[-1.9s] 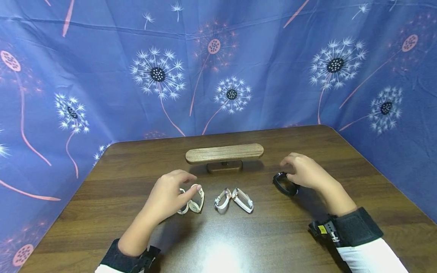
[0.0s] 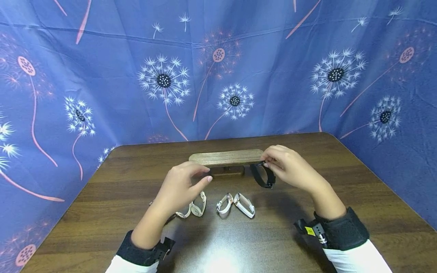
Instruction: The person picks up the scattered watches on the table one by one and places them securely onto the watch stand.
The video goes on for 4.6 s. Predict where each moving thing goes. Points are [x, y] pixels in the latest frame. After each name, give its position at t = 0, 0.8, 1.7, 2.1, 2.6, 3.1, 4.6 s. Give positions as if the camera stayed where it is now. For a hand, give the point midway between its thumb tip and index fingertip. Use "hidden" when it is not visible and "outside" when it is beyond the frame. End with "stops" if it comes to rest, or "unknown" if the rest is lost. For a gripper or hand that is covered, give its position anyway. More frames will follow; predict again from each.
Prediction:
black watch with dark dial: [263, 174] [236, 174] [231, 165] [233, 168] [234, 170] [241, 159] [266, 153]
left hand: [213, 176] [234, 166] [234, 167] [235, 170] [236, 173] [228, 165] [200, 164]
right hand: [268, 164] [245, 166] [244, 161] [240, 169] [240, 169] [248, 161] [273, 152]

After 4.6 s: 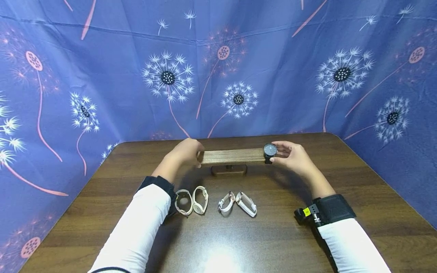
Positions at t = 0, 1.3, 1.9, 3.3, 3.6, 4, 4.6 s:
black watch with dark dial: [270, 152] [260, 153] [258, 155] [248, 156] [246, 155] [242, 156] [236, 156]
right hand: [276, 152] [265, 152] [264, 155] [251, 155] [248, 156] [244, 155] [239, 156]

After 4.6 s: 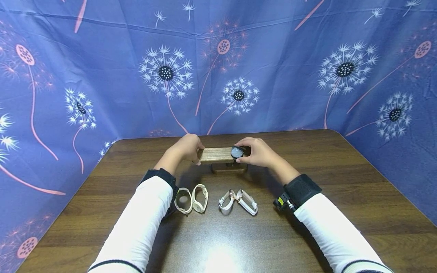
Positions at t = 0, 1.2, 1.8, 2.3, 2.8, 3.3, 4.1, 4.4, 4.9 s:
rose-gold watch with brown strap: [170, 210] [170, 210] [170, 210] [170, 210] [162, 210] [160, 209] [193, 181] [213, 169] [235, 159]
left hand: [205, 157] [205, 157] [187, 162] [166, 183] [157, 205] [155, 198] [185, 168] [200, 158] [220, 149]
right hand: [240, 154] [247, 154] [248, 173] [252, 178] [255, 178] [255, 179] [252, 174] [246, 164] [242, 148]

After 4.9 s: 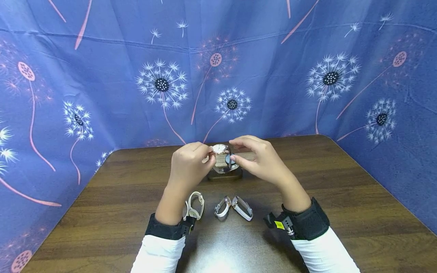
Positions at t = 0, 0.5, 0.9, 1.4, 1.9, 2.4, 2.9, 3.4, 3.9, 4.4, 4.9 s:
rose-gold watch with brown strap: [221, 155] [225, 152] [227, 145] [228, 147] [227, 151] [225, 154] [226, 162] [225, 165] [208, 162] [181, 168] [173, 165]
left hand: [213, 153] [219, 151] [227, 148] [226, 151] [228, 154] [229, 157] [234, 164] [235, 167] [218, 164] [190, 170] [179, 168]
right hand: [234, 152] [236, 151] [240, 144] [241, 147] [239, 149] [239, 149] [237, 155] [236, 157] [242, 154] [260, 162] [262, 161]

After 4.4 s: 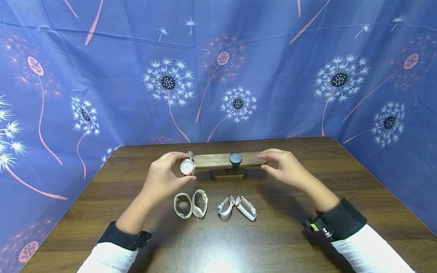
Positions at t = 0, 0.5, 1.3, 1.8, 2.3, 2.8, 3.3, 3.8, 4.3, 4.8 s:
rose-gold watch with brown strap: [187, 166] [178, 163] [188, 159] [194, 161] [200, 162] [207, 161] [214, 161] [220, 161] stops
left hand: [195, 168] [184, 166] [194, 162] [200, 164] [207, 164] [214, 167] [220, 164] [226, 164] stops

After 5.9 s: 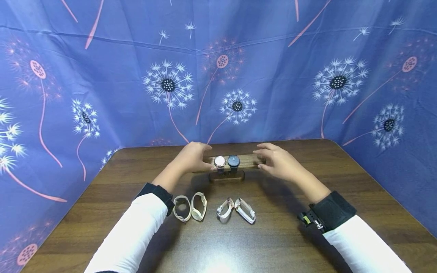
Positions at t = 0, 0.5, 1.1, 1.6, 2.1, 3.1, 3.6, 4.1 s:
rose-gold watch with white strap: [245, 211] [245, 211] [245, 211] [244, 210] [245, 210] [233, 186] [233, 178] [234, 177]
left hand: [216, 158] [210, 160] [211, 174] [211, 175] [212, 176] [230, 186] [238, 180] [239, 178]
right hand: [261, 160] [258, 168] [248, 193] [243, 206] [244, 210] [239, 188] [240, 180] [239, 179]

